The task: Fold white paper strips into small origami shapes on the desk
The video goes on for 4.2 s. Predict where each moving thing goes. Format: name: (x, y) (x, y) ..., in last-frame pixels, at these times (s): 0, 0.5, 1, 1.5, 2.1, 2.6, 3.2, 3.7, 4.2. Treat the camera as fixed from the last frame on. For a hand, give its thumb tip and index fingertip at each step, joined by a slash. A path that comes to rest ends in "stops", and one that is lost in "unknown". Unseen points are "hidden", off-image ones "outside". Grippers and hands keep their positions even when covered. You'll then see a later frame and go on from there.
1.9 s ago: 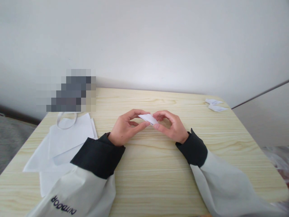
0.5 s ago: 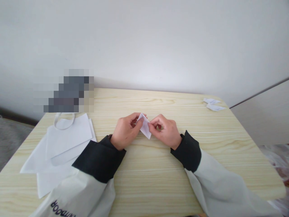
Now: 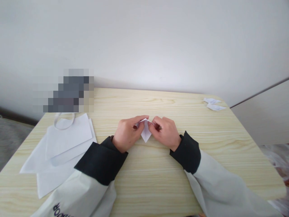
folded white origami paper: (146, 130) (148, 126) (147, 126) (147, 125) (148, 123) (148, 125) (148, 126) (149, 125) (149, 123)
left hand: (143, 123)/(148, 118) (149, 123)/(150, 116) (148, 126)/(149, 118) (142, 124)/(149, 116) (145, 122)/(148, 115) stops
right hand: (150, 124)/(155, 130) (153, 123)/(154, 121) (152, 126)/(152, 121) (156, 124)/(149, 121) (156, 125)/(150, 117) (155, 124)/(150, 120) (155, 125)/(149, 123) (154, 124)/(149, 122) (155, 124)/(149, 117)

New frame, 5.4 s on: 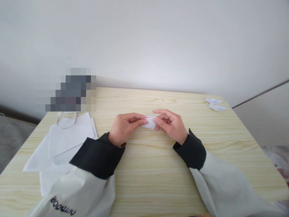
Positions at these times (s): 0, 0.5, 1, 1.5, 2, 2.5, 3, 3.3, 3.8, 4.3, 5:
left hand: (149, 121)/(148, 120) (149, 120)/(147, 115) (149, 120)/(148, 119) (150, 119)/(148, 115) (149, 122)/(149, 121) (150, 123)/(149, 123) (151, 122)/(150, 118) (149, 121)/(149, 121) (150, 122)/(149, 122) (151, 123)/(150, 119) (152, 128)/(149, 123)
right hand: (154, 120)/(153, 113) (154, 121)/(153, 116) (153, 121)/(153, 120) (157, 117)/(155, 116) (154, 119)/(153, 120) (151, 122)/(151, 125) (156, 117)/(155, 120) (154, 119)/(155, 121) (152, 123)/(152, 126) (156, 118)/(156, 121) (152, 121)/(154, 125)

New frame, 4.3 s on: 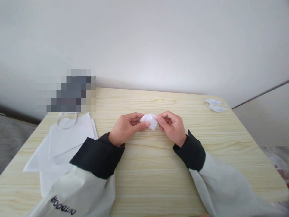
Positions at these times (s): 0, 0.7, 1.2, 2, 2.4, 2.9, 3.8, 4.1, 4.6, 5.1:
folded white origami paper: (150, 121) (146, 122) (147, 128) (146, 122) (147, 123) (148, 124) (148, 124) (147, 123) (147, 125) (147, 127)
left hand: (151, 124)/(150, 119) (152, 128)/(149, 124) (152, 130)/(149, 135) (145, 116)/(146, 121) (149, 119)/(149, 119) (148, 122)/(147, 116) (146, 125)/(146, 124) (143, 124)/(145, 123) stops
right hand: (156, 118)/(156, 121) (152, 122)/(154, 126) (152, 125)/(151, 126) (152, 122)/(153, 126) (153, 122)/(154, 128) (153, 123)/(155, 130) (156, 128)/(150, 124) (154, 125)/(149, 124) (152, 124)/(149, 125) (151, 122)/(156, 127)

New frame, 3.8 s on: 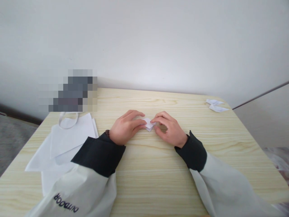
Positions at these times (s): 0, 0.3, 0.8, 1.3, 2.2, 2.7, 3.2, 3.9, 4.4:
right hand: (157, 128)/(150, 124) (154, 125)/(150, 124) (152, 124)/(150, 125) (151, 122)/(156, 127) (151, 123)/(154, 125) (153, 124)/(151, 126) (155, 126)/(147, 129) (159, 126)/(151, 130) (157, 126)/(153, 122)

